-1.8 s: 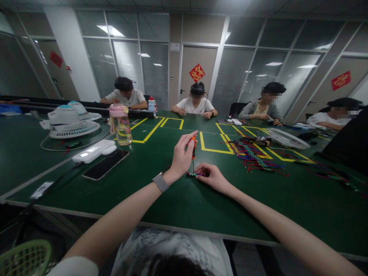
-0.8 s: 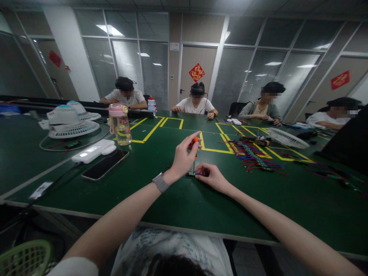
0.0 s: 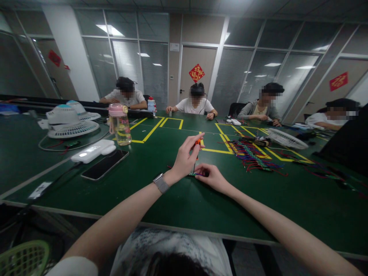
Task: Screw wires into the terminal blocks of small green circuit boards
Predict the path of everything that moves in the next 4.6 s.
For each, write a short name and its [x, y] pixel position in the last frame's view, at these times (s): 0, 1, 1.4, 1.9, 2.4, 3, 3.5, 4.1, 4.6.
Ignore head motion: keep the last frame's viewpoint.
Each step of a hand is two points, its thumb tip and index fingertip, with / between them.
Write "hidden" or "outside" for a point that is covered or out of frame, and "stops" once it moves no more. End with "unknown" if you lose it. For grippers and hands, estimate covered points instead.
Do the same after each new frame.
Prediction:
orange and black screwdriver: [197, 154] [194, 154] [194, 154] [190, 152] [185, 148] [190, 167] [190, 167] [191, 168] [182, 148]
left hand: [200, 146]/[206, 135] [196, 142]/[202, 136] [196, 142]/[202, 134] [193, 140]/[195, 133] [194, 151]/[195, 151] [192, 176]/[192, 173] [192, 176]/[193, 173] [192, 177]/[192, 172] [196, 155]/[193, 151]
right hand: [196, 177]/[194, 173] [196, 177]/[196, 175] [196, 177]/[196, 176] [197, 177]/[194, 178] [197, 177]/[194, 177] [198, 175]/[195, 175] [197, 175]/[195, 176] [198, 174]/[195, 176] [199, 167]/[198, 169]

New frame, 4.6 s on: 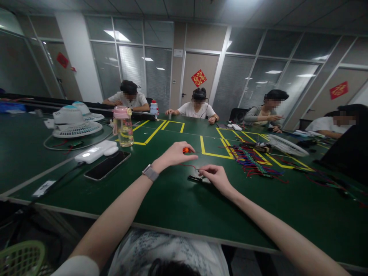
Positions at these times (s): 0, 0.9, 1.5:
small green circuit board with wires: [195, 179] [196, 180] [281, 194]
left hand: [197, 158]/[194, 155] [189, 152]/[188, 154] [192, 156]/[190, 158]
right hand: [199, 171]/[199, 172] [199, 179]/[198, 180] [283, 197]/[282, 194]

